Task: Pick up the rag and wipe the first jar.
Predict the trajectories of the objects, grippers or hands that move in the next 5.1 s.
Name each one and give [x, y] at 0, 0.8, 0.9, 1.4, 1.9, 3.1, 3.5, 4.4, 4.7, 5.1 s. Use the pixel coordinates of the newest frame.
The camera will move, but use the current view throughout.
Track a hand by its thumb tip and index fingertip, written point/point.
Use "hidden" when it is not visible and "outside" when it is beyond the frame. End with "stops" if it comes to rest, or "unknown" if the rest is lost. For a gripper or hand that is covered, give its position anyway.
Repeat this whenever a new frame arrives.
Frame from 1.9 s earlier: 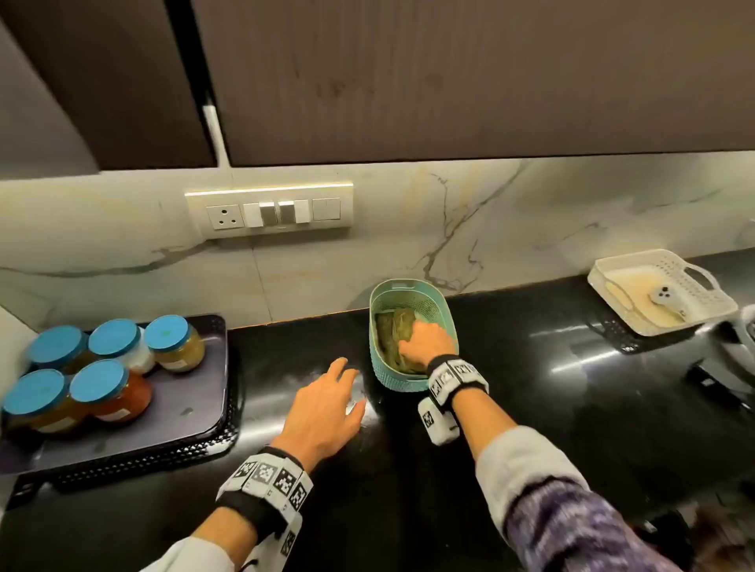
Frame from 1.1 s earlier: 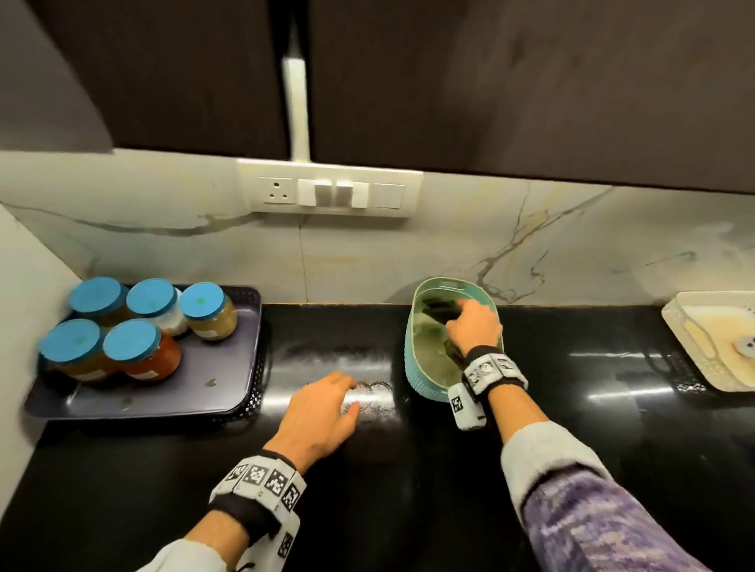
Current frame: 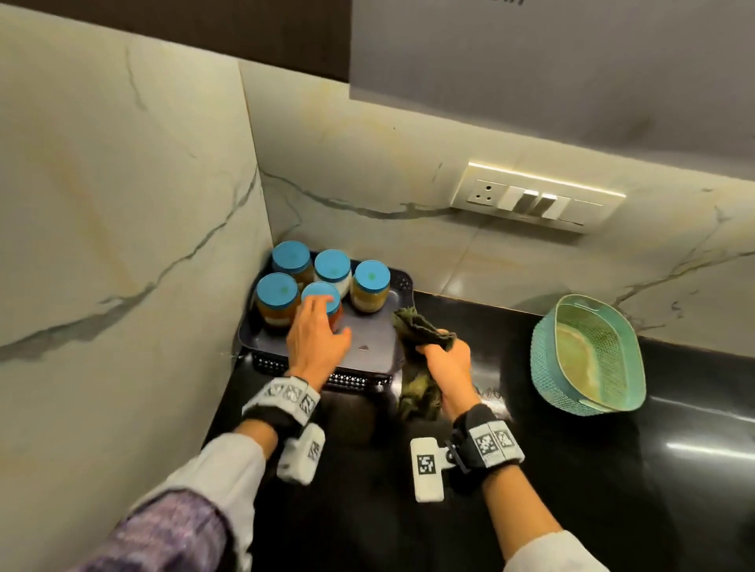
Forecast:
dark green rag: [419, 354] [439, 367] [425, 385] [433, 427] [400, 408] [347, 438] [347, 438] [367, 414] [353, 425] [349, 429]
blue-lidded jar with red contents: [323, 305] [373, 390] [373, 414] [375, 425] [375, 418] [363, 421] [365, 422] [366, 437] [357, 439] [364, 438]
left hand: [346, 330]/[333, 301] [391, 414]/[361, 351] [388, 440]/[360, 375] [392, 461]/[374, 402] [388, 448]/[375, 402] [374, 441]/[369, 418] [378, 444]/[371, 424] [389, 448]/[376, 422] [380, 440]/[370, 423] [384, 449]/[376, 429]
right hand: [420, 349]/[416, 340] [437, 371]/[433, 364] [433, 396]/[427, 381] [433, 418]/[435, 432] [415, 424]/[400, 402] [356, 467]/[343, 439] [349, 462]/[348, 449] [369, 434]/[373, 428] [351, 445]/[354, 434] [351, 450]/[352, 441]

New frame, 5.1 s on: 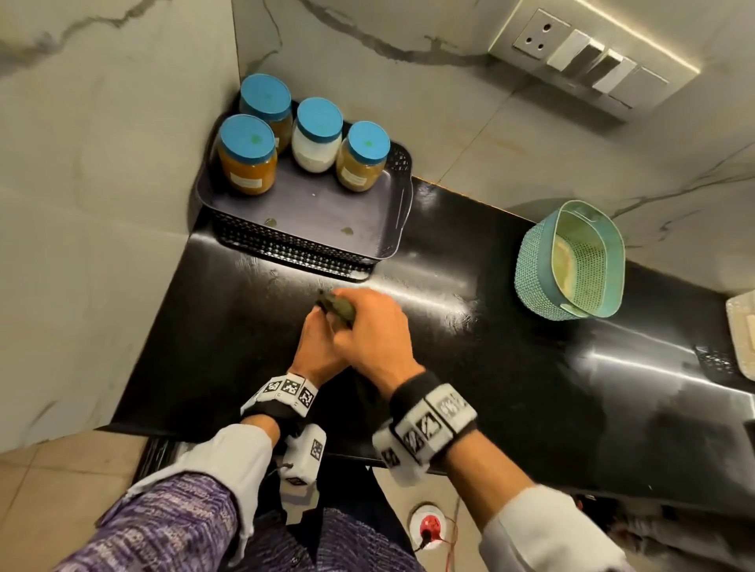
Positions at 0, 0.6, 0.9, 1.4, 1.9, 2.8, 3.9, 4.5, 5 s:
dark green rag: [337, 308] [393, 295] [445, 330] [427, 273] [418, 286] [421, 299] [421, 249] [479, 248] [476, 216]
blue-lidded jar with red contents: [345, 323] [358, 323] [355, 316] [366, 280] [364, 294] [358, 278] [362, 262] [391, 242] [399, 245]
left hand: [371, 332]/[363, 312] [381, 342]/[365, 299] [380, 323]/[360, 284] [398, 242]/[383, 231] [387, 238]/[387, 234] [387, 219]/[373, 219] [391, 184]/[376, 198] [432, 168]/[410, 167] [447, 187]/[425, 171]
right hand: [338, 330]/[340, 321] [389, 305]/[395, 299] [453, 296]/[451, 304] [403, 274]/[398, 240] [401, 291]/[398, 239] [399, 312]/[404, 248] [401, 262]/[396, 199] [439, 243]/[444, 211] [461, 210]/[441, 195]

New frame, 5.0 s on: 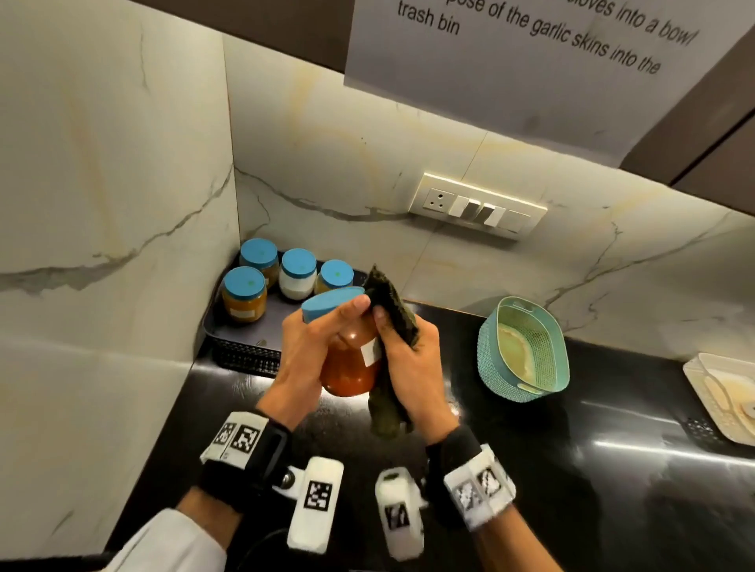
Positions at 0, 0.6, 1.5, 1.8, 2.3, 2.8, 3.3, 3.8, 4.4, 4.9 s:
dark green rag: [393, 318] [385, 309] [335, 348] [351, 348] [382, 346] [403, 360] [416, 330] [382, 365] [388, 352] [427, 339]
blue-lidded jar with red contents: [344, 343] [341, 340] [327, 343] [330, 345] [343, 347] [356, 356] [365, 356] [355, 359] [352, 357] [371, 355]
left hand: [365, 304]/[359, 294] [354, 291]/[350, 293] [341, 305]/[347, 314] [346, 281]/[347, 294] [364, 296]/[355, 302] [389, 301]/[378, 307] [385, 301]/[377, 308] [382, 291]/[371, 313] [368, 290]/[363, 308] [385, 312]/[371, 304]
right hand: [382, 316]/[369, 308] [371, 316]/[357, 302] [338, 359]/[326, 312] [356, 371]/[348, 309] [355, 364]/[378, 306] [383, 368]/[392, 324] [394, 335]/[387, 315] [380, 391]/[377, 328] [377, 371]/[375, 315] [410, 328]/[403, 313]

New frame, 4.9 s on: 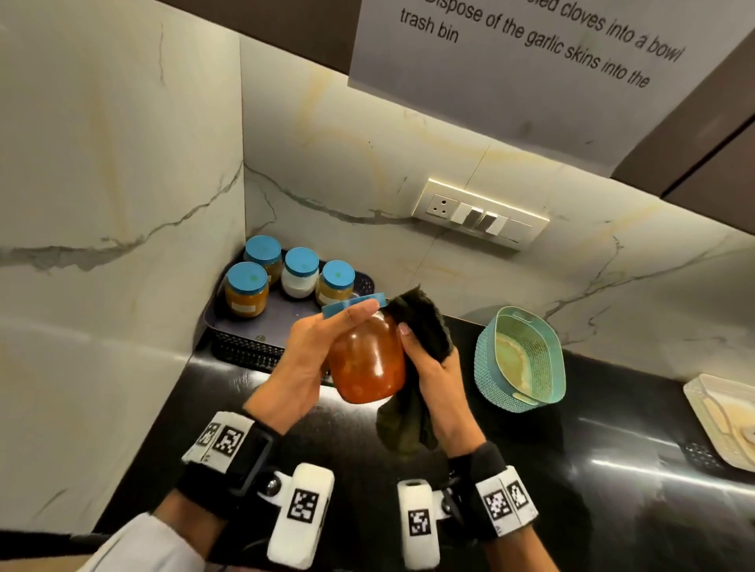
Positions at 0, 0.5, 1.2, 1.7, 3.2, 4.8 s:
dark green rag: [420, 339] [372, 329] [398, 312] [377, 354] [321, 382] [380, 390]
blue-lidded jar with red contents: [363, 350] [334, 340] [348, 347] [338, 349] [343, 317] [350, 313]
left hand: [379, 309]/[367, 302] [348, 293]/[351, 296] [359, 301]/[360, 298] [355, 298]/[354, 299] [351, 279]/[345, 294] [366, 296]/[329, 259]
right hand: [404, 327]/[397, 312] [359, 337]/[353, 304] [382, 314]/[373, 315] [364, 367]/[375, 318] [313, 388]/[328, 339] [381, 313]/[377, 293]

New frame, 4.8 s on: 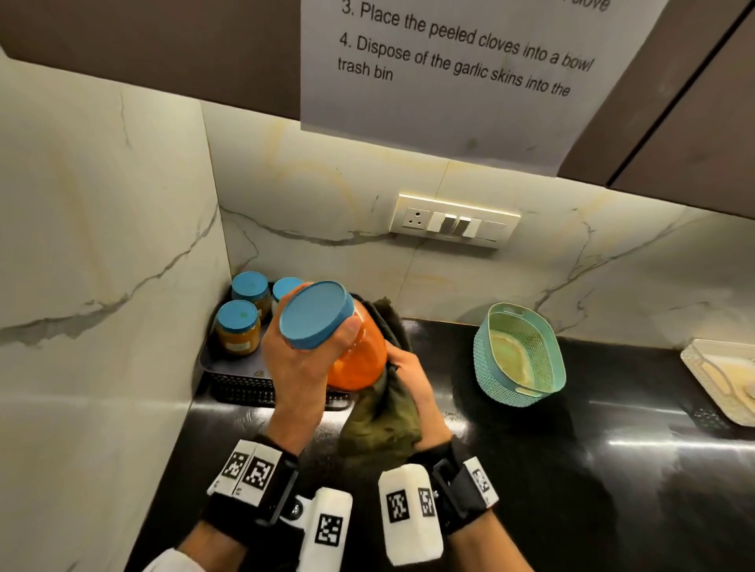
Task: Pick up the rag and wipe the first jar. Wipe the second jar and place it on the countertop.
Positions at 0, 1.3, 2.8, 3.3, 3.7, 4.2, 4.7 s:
dark green rag: [382, 407] [427, 428] [504, 417] [534, 438] [516, 413] [432, 373] [388, 396]
blue-lidded jar with red contents: [339, 337] [399, 342] [438, 325] [443, 319] stops
left hand: [350, 320]/[312, 288] [428, 346]/[398, 300] [468, 327]/[446, 298] [466, 321]/[445, 301] [471, 318]/[444, 301] [325, 339]/[316, 316] [256, 326]/[237, 297]
right hand: [371, 331]/[365, 312] [427, 370]/[408, 370] [502, 382]/[492, 378] [527, 401]/[520, 401] [512, 381]/[506, 381] [427, 346]/[424, 347] [380, 367]/[376, 368]

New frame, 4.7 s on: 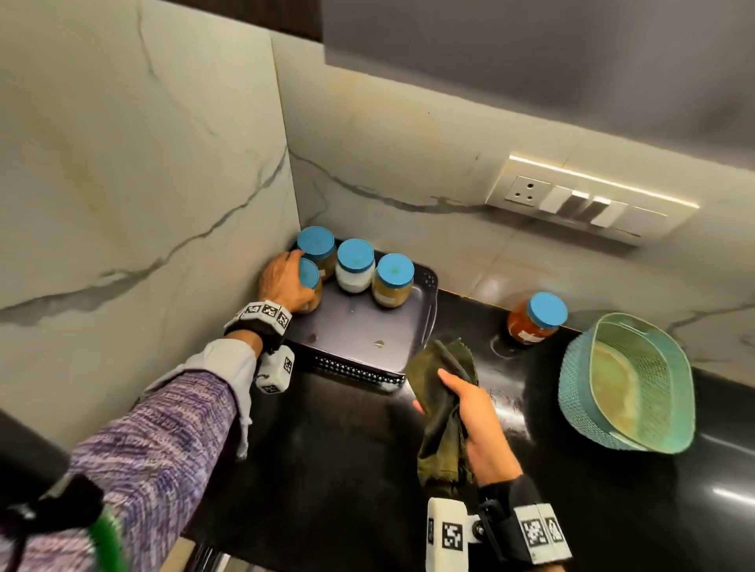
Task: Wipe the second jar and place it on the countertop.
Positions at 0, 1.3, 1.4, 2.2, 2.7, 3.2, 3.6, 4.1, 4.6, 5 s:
dark green rag: [440, 410] [387, 476] [376, 495] [372, 480] [349, 455] [366, 435] [372, 428] [439, 423] [408, 400] [435, 362]
blue-lidded jar with yellow-orange contents: [306, 285] [384, 443] [388, 446] [381, 435] [380, 430] [366, 438] [367, 423] [379, 402] [368, 389] [374, 389]
left hand: [313, 291]/[299, 255] [392, 455]/[390, 423] [391, 453]/[393, 431] [388, 446]/[386, 418] [381, 438]/[380, 414] [382, 443]/[378, 408] [385, 440]/[381, 411] [396, 386]/[401, 355] [388, 346]/[394, 330] [387, 347]/[393, 329]
right hand: [437, 375]/[433, 372] [404, 497]/[395, 450] [386, 521]/[380, 470] [389, 509]/[375, 451] [372, 493]/[353, 434] [391, 473]/[371, 413] [384, 443]/[365, 400] [426, 411]/[414, 392] [389, 404]/[376, 378] [416, 361]/[397, 351]

